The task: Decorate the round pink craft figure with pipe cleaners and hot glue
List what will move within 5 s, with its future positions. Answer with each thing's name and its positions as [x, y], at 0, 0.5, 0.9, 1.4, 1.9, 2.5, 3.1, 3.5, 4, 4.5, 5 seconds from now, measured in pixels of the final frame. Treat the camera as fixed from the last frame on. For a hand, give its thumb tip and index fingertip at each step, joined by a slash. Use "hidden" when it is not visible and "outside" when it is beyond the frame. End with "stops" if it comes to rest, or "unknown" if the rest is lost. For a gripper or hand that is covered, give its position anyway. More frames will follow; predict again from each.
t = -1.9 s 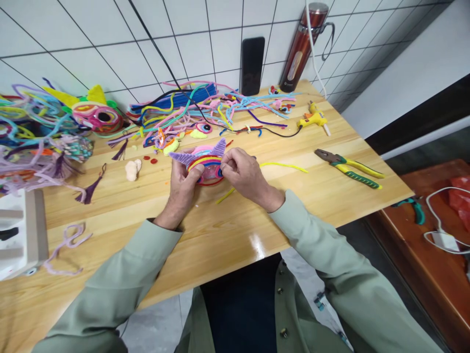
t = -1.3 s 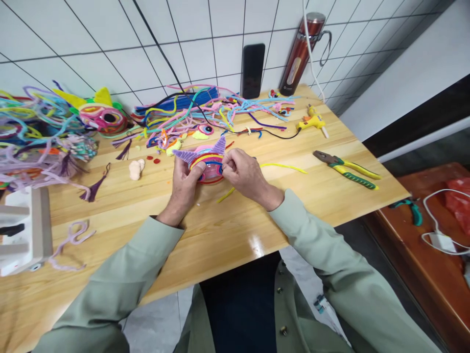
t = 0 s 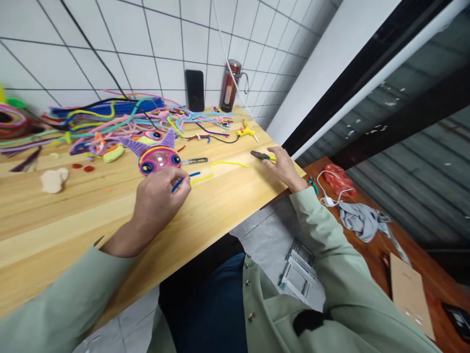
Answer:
short blue pipe cleaner: [189, 176] [202, 166] [176, 147] [129, 113] [154, 129] [158, 133] [159, 133] [160, 134] [169, 136] [189, 133] [199, 141]
yellow and green pliers: [267, 157] [272, 155] [224, 136] [171, 123] [176, 129] [179, 133] [184, 133] [196, 138] [267, 157] [256, 142] [256, 142]
left hand: [188, 178]/[189, 181] [196, 170]/[196, 174] [169, 114]/[172, 122] [133, 101]/[140, 105] [154, 123]/[165, 125] [159, 127]/[169, 130] [161, 126]/[171, 131] [164, 125]/[173, 129] [174, 130]/[182, 136] [181, 137]/[187, 140] [187, 145]/[193, 150]
right hand: [262, 163]/[263, 152] [274, 159]/[272, 158] [216, 158]/[212, 159] [173, 152]/[171, 146] [179, 158]/[174, 148] [181, 157]/[181, 154] [187, 156]/[190, 156] [199, 160]/[198, 147] [267, 163]/[273, 159] [196, 135]/[194, 130] [192, 134]/[202, 146]

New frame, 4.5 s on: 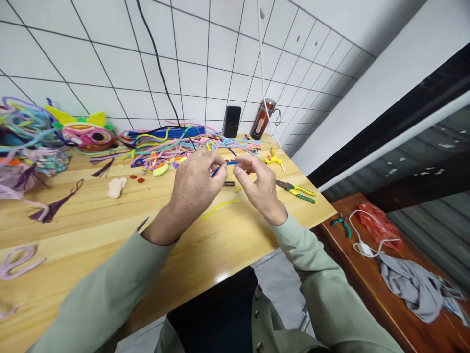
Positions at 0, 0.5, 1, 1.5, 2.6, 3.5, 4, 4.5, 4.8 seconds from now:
short blue pipe cleaner: [226, 164] [234, 172] [233, 178] [228, 171] [225, 171] [228, 166] [229, 165] [230, 165] [227, 168]
left hand: [219, 166]/[223, 169] [222, 174]/[227, 179] [226, 179]/[227, 182] [223, 174]/[222, 179] [216, 176]/[210, 186] [221, 173]/[210, 182] [223, 164]/[212, 183] [223, 172]/[211, 183] [226, 173]/[219, 178]
right hand: [233, 167]/[230, 161] [231, 167]/[235, 175] [255, 173]/[252, 171] [226, 167]/[230, 177] [226, 165]/[228, 177] [233, 159]/[235, 170] [233, 157]/[237, 169] [234, 157]/[237, 170] [229, 160]/[234, 171]

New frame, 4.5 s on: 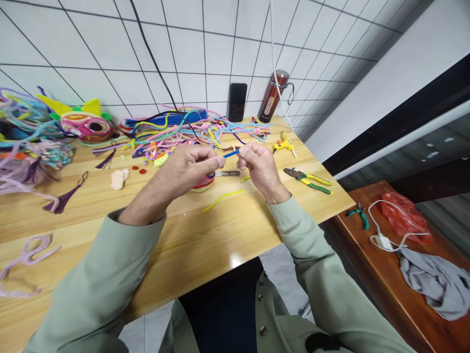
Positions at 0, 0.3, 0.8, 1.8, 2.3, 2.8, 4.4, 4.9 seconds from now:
short blue pipe cleaner: [231, 154] [228, 157] [230, 161] [225, 166] [216, 183] [222, 206] [228, 206] [228, 206]
left hand: [222, 162]/[209, 175] [226, 163]/[219, 170] [225, 166]/[217, 178] [220, 171]/[211, 184] [213, 185]/[207, 198] [219, 216]/[213, 225] unknown
right hand: [234, 144]/[240, 159] [228, 149]/[236, 161] [228, 156]/[234, 167] [223, 164]/[227, 171] [216, 188]/[222, 189] [221, 215]/[227, 207] [260, 174]/[262, 175] unknown

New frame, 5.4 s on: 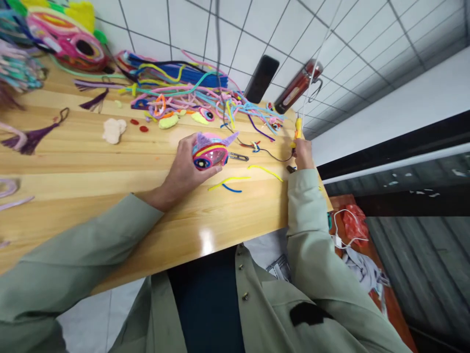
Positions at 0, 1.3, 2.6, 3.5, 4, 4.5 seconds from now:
yellow hot glue gun: [298, 132] [248, 161] stops
right hand: [292, 124]/[291, 127] [242, 176]/[239, 173] stops

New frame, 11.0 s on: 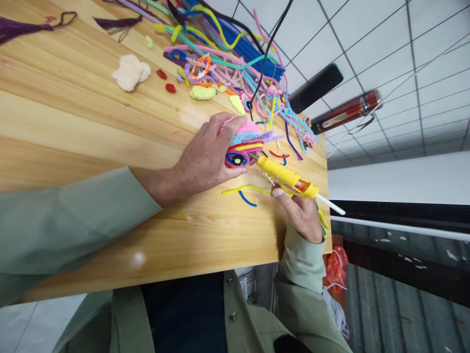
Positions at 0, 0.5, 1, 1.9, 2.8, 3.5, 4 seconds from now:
left hand: [242, 168]/[248, 121] [241, 169]/[249, 123] [239, 168]/[248, 123] [242, 166]/[233, 117] stops
right hand: [269, 188]/[267, 190] [269, 188]/[265, 188] [274, 189]/[268, 186] [279, 187]/[269, 183] stops

